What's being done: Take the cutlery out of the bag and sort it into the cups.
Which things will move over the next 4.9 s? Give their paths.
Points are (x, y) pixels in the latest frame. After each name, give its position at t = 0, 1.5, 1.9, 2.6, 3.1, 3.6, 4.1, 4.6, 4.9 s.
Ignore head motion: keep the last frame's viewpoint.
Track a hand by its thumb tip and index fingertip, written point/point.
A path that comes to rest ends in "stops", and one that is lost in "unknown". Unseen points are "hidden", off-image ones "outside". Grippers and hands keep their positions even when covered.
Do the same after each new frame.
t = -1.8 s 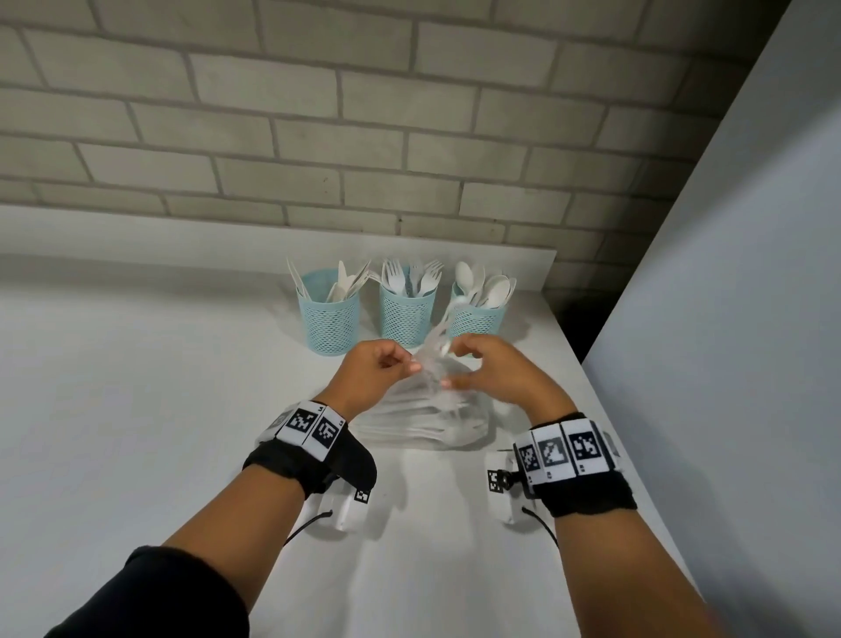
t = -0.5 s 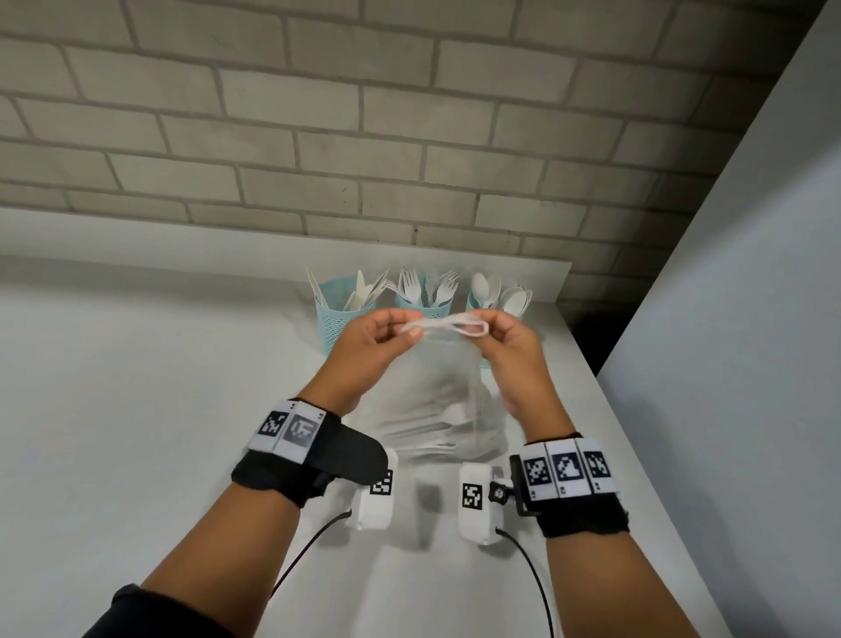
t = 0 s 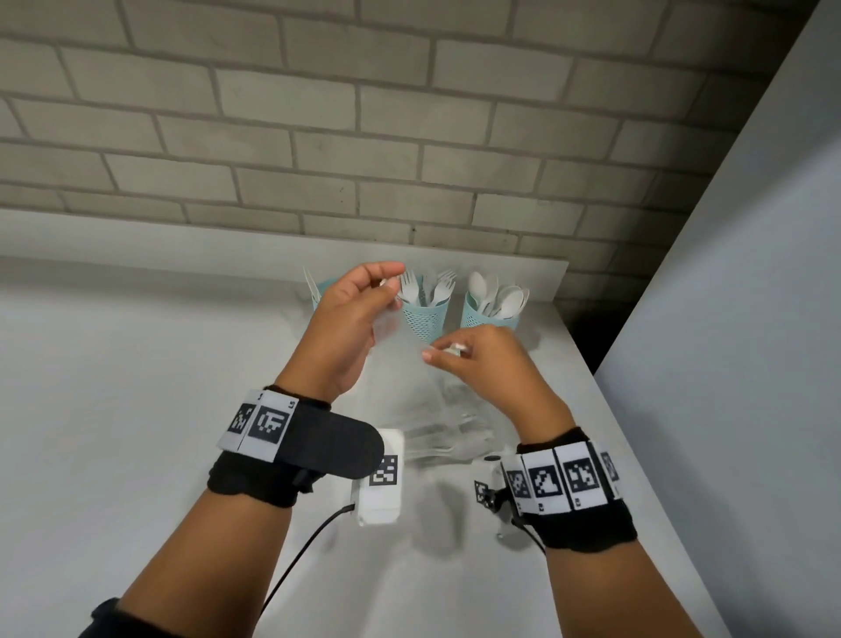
clear plastic cutlery bag: (427, 408) (422, 406) (423, 416) (419, 412) (415, 415) (419, 413) (416, 418) (445, 418) (448, 417)
left hand: (395, 282)/(406, 267) (366, 375)/(369, 366) (347, 370)/(352, 372) (382, 369)/(382, 394) (339, 366)/(347, 386) (363, 404)/(379, 392) (357, 421)/(362, 394) (411, 385)/(420, 389) (420, 404)/(412, 390)
right hand: (422, 351)/(428, 357) (476, 379)/(467, 369) (502, 370)/(505, 372) (476, 384)/(469, 366) (498, 392)/(491, 383) (475, 394)/(463, 383) (466, 398)/(465, 382) (480, 379)/(471, 359) (478, 385)/(467, 363)

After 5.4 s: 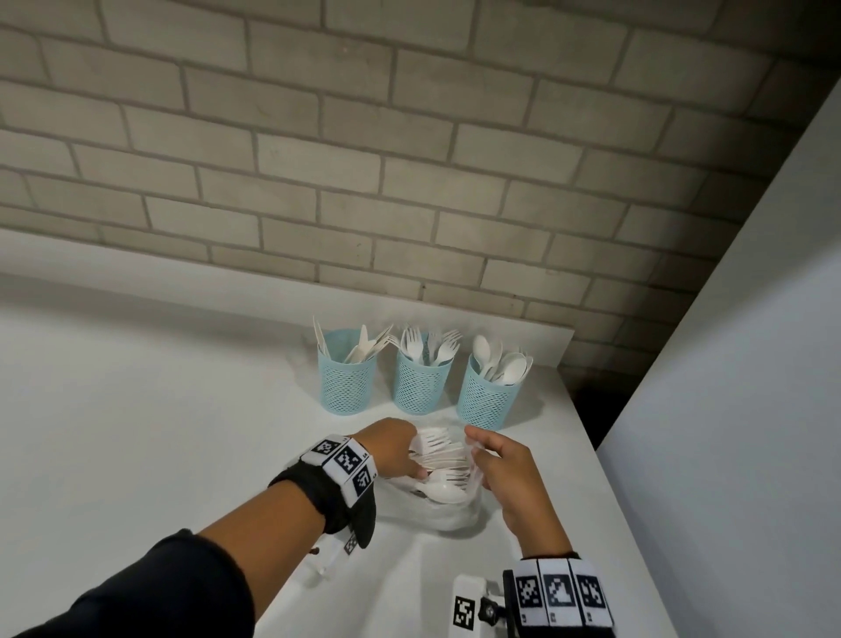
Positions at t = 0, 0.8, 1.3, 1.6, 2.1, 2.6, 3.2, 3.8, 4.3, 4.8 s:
clear plastic cutlery bag: (440, 484) (435, 489) (423, 500) (419, 497) (421, 494) stops
white plastic spoon: hidden hidden hidden hidden (443, 415) (435, 379) (431, 360) (515, 340) hidden hidden
white plastic fork: hidden hidden hidden (414, 432) (414, 413) (407, 386) (394, 398) (395, 384) (391, 389) (386, 391)
white plastic knives: hidden hidden hidden hidden hidden hidden (406, 414) (425, 376) (428, 380) (423, 384)
left hand: (429, 474)/(414, 445) (420, 449)/(409, 435) (416, 464)/(412, 422) (408, 453)/(412, 430) (434, 438)/(425, 437) (444, 381)/(451, 374) (426, 389)/(434, 389) (426, 375)/(434, 364) (429, 381)/(437, 366) (424, 384)/(429, 365)
right hand: (474, 450)/(462, 429) (471, 448)/(462, 429) (462, 448)/(444, 429) (458, 444)/(445, 416) (463, 427)/(449, 404) (441, 358)/(438, 349) (442, 330)/(446, 307) (537, 308)/(552, 289) (448, 319)/(456, 301) (394, 365)/(391, 356)

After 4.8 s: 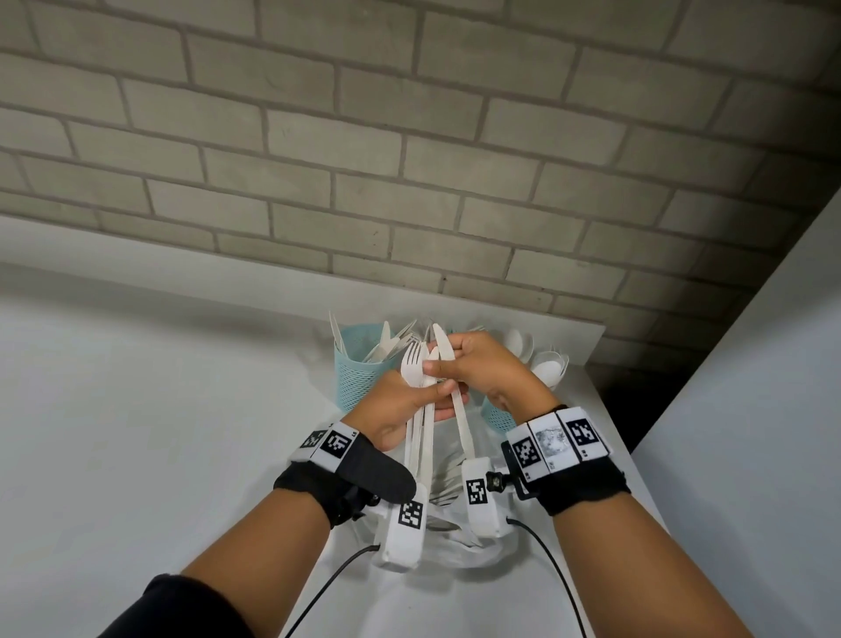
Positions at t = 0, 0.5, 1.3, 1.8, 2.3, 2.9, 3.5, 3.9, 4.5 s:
white plastic fork: (413, 395) (402, 396) (368, 407) (428, 385) (471, 331) hidden hidden hidden hidden
white plastic knives: (453, 388) (445, 337) (369, 321) hidden hidden hidden hidden hidden hidden
left hand: (454, 387)/(460, 367) (440, 379)/(448, 366) (384, 369)/(401, 369) (447, 360)/(459, 338) (439, 450)/(443, 453) (449, 470)/(424, 481) (440, 478)/(435, 467) (445, 493)/(446, 481) (466, 522)/(456, 485)
right hand: (421, 366)/(417, 356) (431, 304)/(428, 300) (367, 297)/(373, 282) (420, 329)/(425, 335) (498, 295)/(494, 292) (444, 445)/(441, 441) (514, 465)/(475, 445) stops

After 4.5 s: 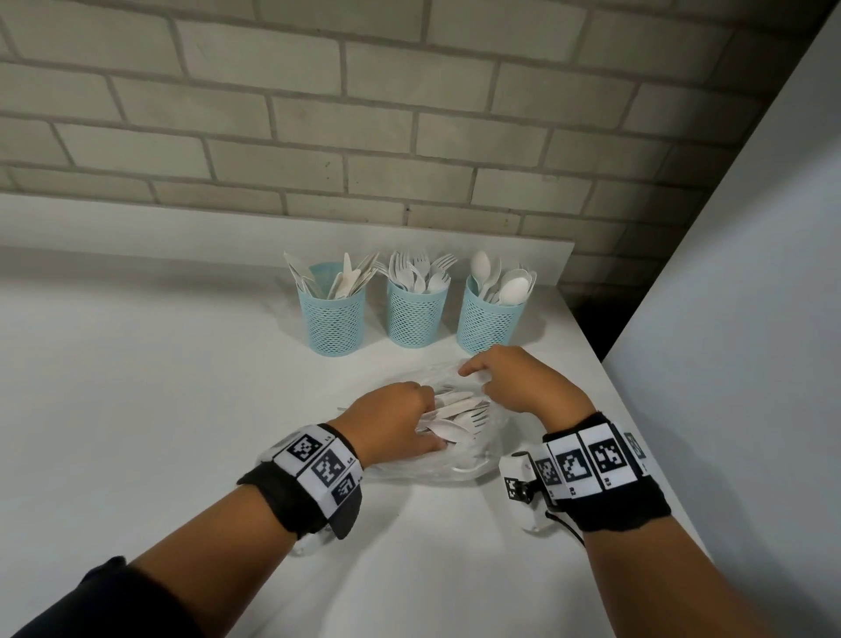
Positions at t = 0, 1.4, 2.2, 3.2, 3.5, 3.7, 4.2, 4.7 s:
white plastic knife: hidden (437, 345) (438, 308) hidden hidden hidden hidden hidden
white plastic spoon: hidden (433, 329) (419, 304) (355, 302) (401, 296) (422, 313) (432, 325) (516, 251)
white plastic spoon: (444, 430) (407, 366) (388, 340) (338, 347) (370, 339) (388, 335) (401, 345) (499, 225)
white plastic fork: hidden (420, 336) (400, 316) (346, 326) (382, 318) (401, 319) (414, 334) (417, 337)
left hand: (445, 435)/(433, 405) (436, 353)/(444, 344) (414, 312)/(422, 316) (356, 315)/(359, 299) (398, 306)/(403, 301) (414, 303)/(428, 306) (427, 313)/(441, 327) (434, 321)/(433, 325)
right hand: (491, 382)/(456, 368) (426, 327)/(430, 312) (449, 269)/(464, 251) (340, 202)/(344, 212) (392, 265)/(384, 240) (407, 286)/(401, 267) (411, 287)/(414, 288) (552, 181)/(545, 190)

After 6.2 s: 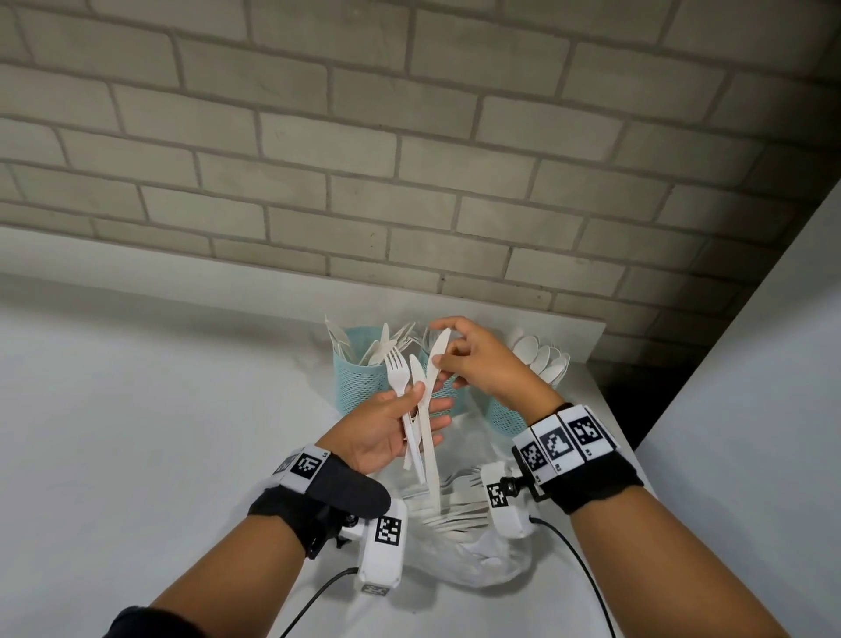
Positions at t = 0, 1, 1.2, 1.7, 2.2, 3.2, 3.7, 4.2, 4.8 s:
white plastic knives: (427, 410) (366, 337) (373, 348) hidden hidden hidden hidden hidden hidden
white plastic fork: (406, 410) (380, 424) (390, 423) (469, 363) hidden hidden hidden hidden hidden
pair of white plastic spoons: hidden hidden hidden hidden hidden hidden (479, 493) (478, 470) (468, 389)
white plastic knife: hidden hidden hidden hidden hidden hidden hidden (461, 460) (447, 398)
white plastic fork: hidden hidden hidden hidden hidden hidden (461, 467) (452, 448) (441, 405)
left hand: (424, 384)/(446, 382) (394, 403)/(401, 394) (398, 401)/(418, 401) (463, 395)/(470, 402) (447, 470)/(447, 477) (448, 501)/(441, 480) (447, 489)/(434, 484) (449, 473)/(439, 478) (458, 392)/(470, 398)
right hand: (432, 356)/(426, 326) (377, 304)/(367, 307) (373, 308)/(371, 304) (489, 318)/(483, 325) (468, 325)/(460, 325) (511, 488)/(487, 463) (512, 485)/(489, 465) (503, 482)/(496, 463) (467, 362)/(471, 350)

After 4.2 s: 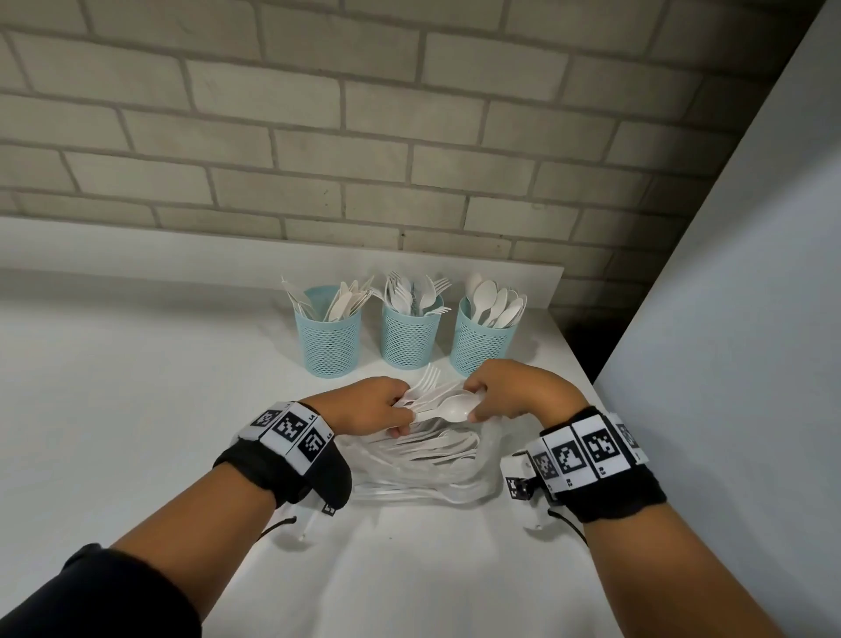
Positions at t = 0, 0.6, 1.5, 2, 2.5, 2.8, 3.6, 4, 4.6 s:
pair of white plastic spoons: (444, 408) (429, 333) (516, 257) (495, 302) hidden hidden hidden hidden hidden
white plastic knife: (427, 400) (409, 343) (420, 335) (423, 335) (420, 346) (416, 352) (359, 232) (334, 298) hidden
white plastic fork: (418, 389) (403, 350) (414, 348) (414, 351) (408, 346) (403, 352) (340, 350) (346, 353) (451, 261)
left hand: (416, 413)/(407, 418) (419, 336)/(430, 341) (428, 334)/(437, 341) (419, 321)/(444, 340) (421, 335)/(432, 340) (407, 334)/(427, 339) (323, 325)/(362, 329) (346, 340)/(359, 341) (422, 380)/(429, 381)
right hand: (468, 416)/(461, 401) (426, 307)/(430, 296) (540, 219)/(542, 219) (492, 295)/(500, 285) (438, 280)/(442, 268) (427, 312)/(424, 298) (395, 183)/(380, 181) (341, 271)/(339, 263) (487, 208)/(470, 209)

